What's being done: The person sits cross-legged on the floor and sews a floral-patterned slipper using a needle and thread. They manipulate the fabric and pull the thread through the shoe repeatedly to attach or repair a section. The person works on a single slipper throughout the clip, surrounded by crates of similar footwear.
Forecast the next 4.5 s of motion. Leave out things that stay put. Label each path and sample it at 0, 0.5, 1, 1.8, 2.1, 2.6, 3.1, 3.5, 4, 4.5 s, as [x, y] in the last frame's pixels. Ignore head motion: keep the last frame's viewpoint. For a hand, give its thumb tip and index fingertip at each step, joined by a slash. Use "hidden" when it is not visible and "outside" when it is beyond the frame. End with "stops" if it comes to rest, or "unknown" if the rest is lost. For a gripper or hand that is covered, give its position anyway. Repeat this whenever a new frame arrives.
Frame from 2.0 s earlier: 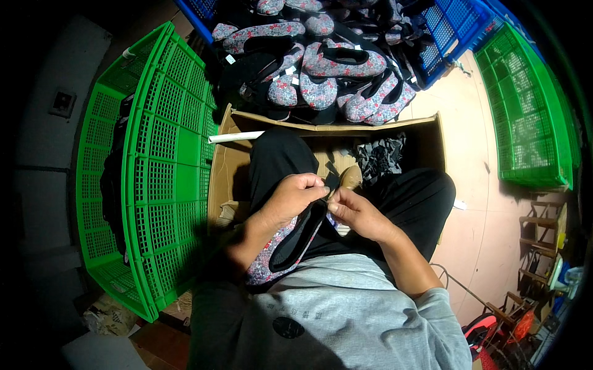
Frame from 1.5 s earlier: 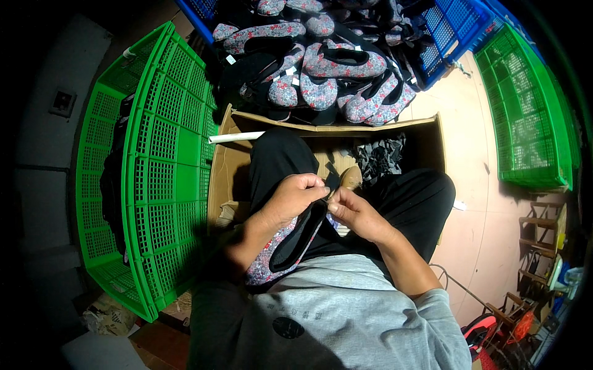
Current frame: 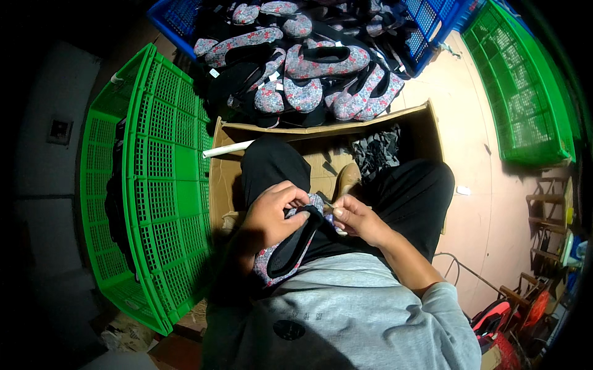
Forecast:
small metal thread snips: [329, 203] [326, 200] [324, 202] [321, 202] [321, 201] [321, 201] [321, 200] [326, 203] [326, 204] [317, 200]
left hand: [305, 214]/[304, 204] [305, 218]/[311, 211] [308, 226]/[313, 219] stops
right hand: [335, 209]/[337, 216] [328, 205]/[328, 210] [327, 213]/[330, 215] [325, 216]/[328, 210] [324, 215]/[328, 211] [325, 212]/[328, 213] [325, 208]/[327, 212] [330, 206]/[330, 210] [327, 215]/[329, 200] [317, 211]/[320, 200]

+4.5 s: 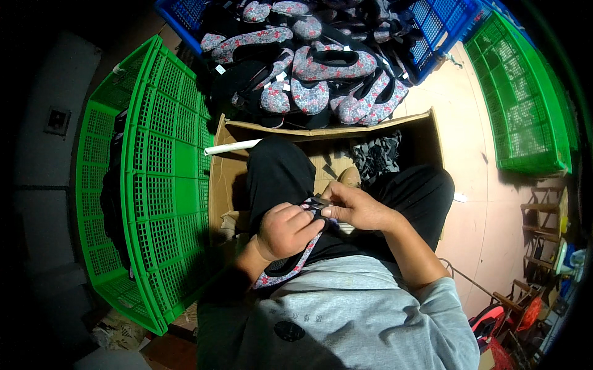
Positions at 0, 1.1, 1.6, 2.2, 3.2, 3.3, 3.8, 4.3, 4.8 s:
small metal thread snips: [322, 203] [323, 199] [324, 201] [333, 206] [331, 203] [331, 203] [318, 219] stops
left hand: [315, 228]/[320, 221] [309, 204]/[305, 203] [295, 187]/[291, 189] [324, 171]/[327, 162] [311, 216]/[315, 211] [309, 215]/[312, 212] [303, 214]/[304, 212] stops
right hand: [323, 213]/[326, 202] [334, 201]/[328, 201] [331, 203]/[326, 206] [343, 208]/[334, 210] [343, 211]/[332, 212] [340, 215]/[331, 213] [319, 230]/[318, 221] stops

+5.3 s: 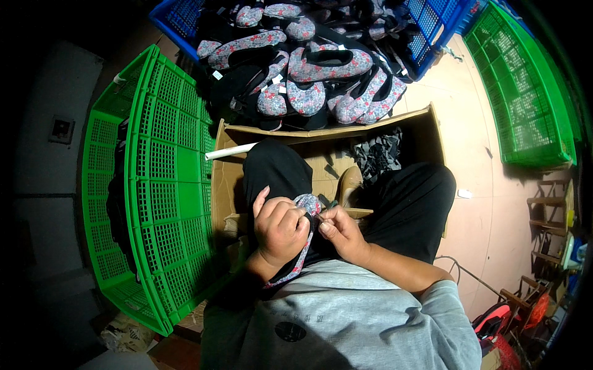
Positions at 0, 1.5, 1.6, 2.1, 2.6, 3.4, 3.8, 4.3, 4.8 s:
floral slipper with black lining: [293, 242] [290, 245] [290, 246] [289, 248] [290, 247] [282, 235] [285, 228] [289, 247] [291, 256]
small metal thread snips: [322, 217] [321, 206] [320, 209] [327, 217] [325, 218] [304, 179] [298, 169] [317, 201] [314, 200]
left hand: [300, 216]/[301, 213] [295, 220]/[287, 216] [298, 224]/[292, 220] [307, 229]/[303, 224] [311, 227]/[307, 223] [281, 200]/[278, 195] [275, 184]/[277, 164] [275, 221]/[279, 202] [286, 228]/[299, 228]
right hand: [322, 226]/[321, 221] [325, 205]/[316, 199] [326, 212]/[319, 206] [332, 228]/[331, 215] [331, 224]/[332, 211] [305, 200]/[306, 171] [305, 183]/[304, 161] [314, 217]/[308, 202] [317, 231]/[301, 220]

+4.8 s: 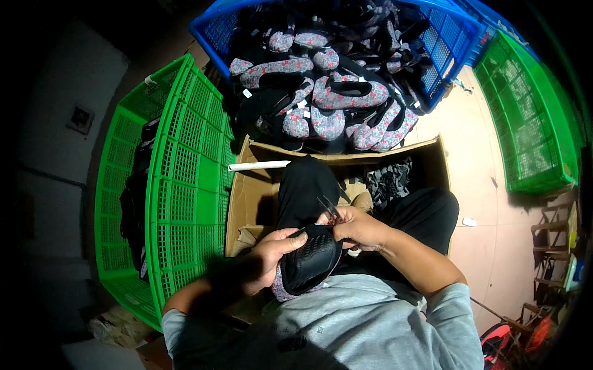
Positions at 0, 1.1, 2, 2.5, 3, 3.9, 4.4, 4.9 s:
floral slipper with black lining: [307, 261] [304, 245] stops
small metal thread snips: [332, 212] [346, 212] [342, 220] [337, 224] [334, 223] [329, 217] [325, 214] [324, 215]
left hand: [306, 233]/[317, 236] [315, 219]/[316, 205] [318, 222]/[312, 207] [311, 221]/[310, 200] [309, 211]/[306, 207] [315, 202]/[313, 198] stops
right hand: [332, 240]/[319, 229] [331, 214]/[330, 214] [324, 234]/[337, 233] [321, 234]/[331, 233] [319, 235]/[325, 230] [327, 222]/[332, 216] stops

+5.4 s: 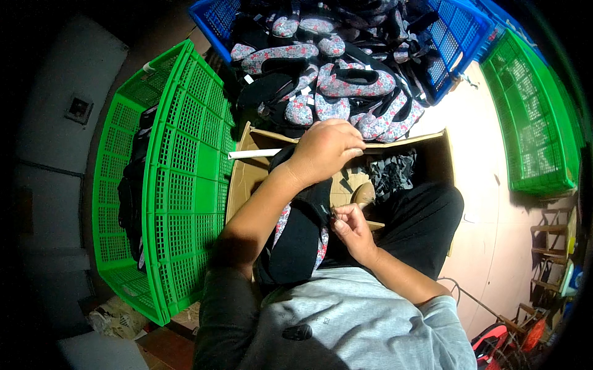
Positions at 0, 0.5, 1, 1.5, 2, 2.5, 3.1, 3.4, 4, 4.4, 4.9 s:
left hand: [356, 152]/[360, 145] [293, 164]/[296, 162] [307, 206]/[310, 194] [305, 203]/[301, 200] [302, 203]/[297, 201] [303, 203]/[298, 200] [304, 203]/[298, 200] [304, 204]/[306, 192] [305, 201]/[308, 193] [307, 201]/[308, 192] [315, 206]/[316, 194]
right hand: [335, 222]/[334, 214] [338, 220]/[337, 212] [337, 213]/[339, 199] [326, 216]/[330, 200] [324, 218]/[328, 201] [322, 218]/[327, 200] [321, 215]/[327, 199] [323, 217]/[328, 200] [322, 220]/[327, 202] [322, 219]/[326, 202] [327, 216]/[328, 201]

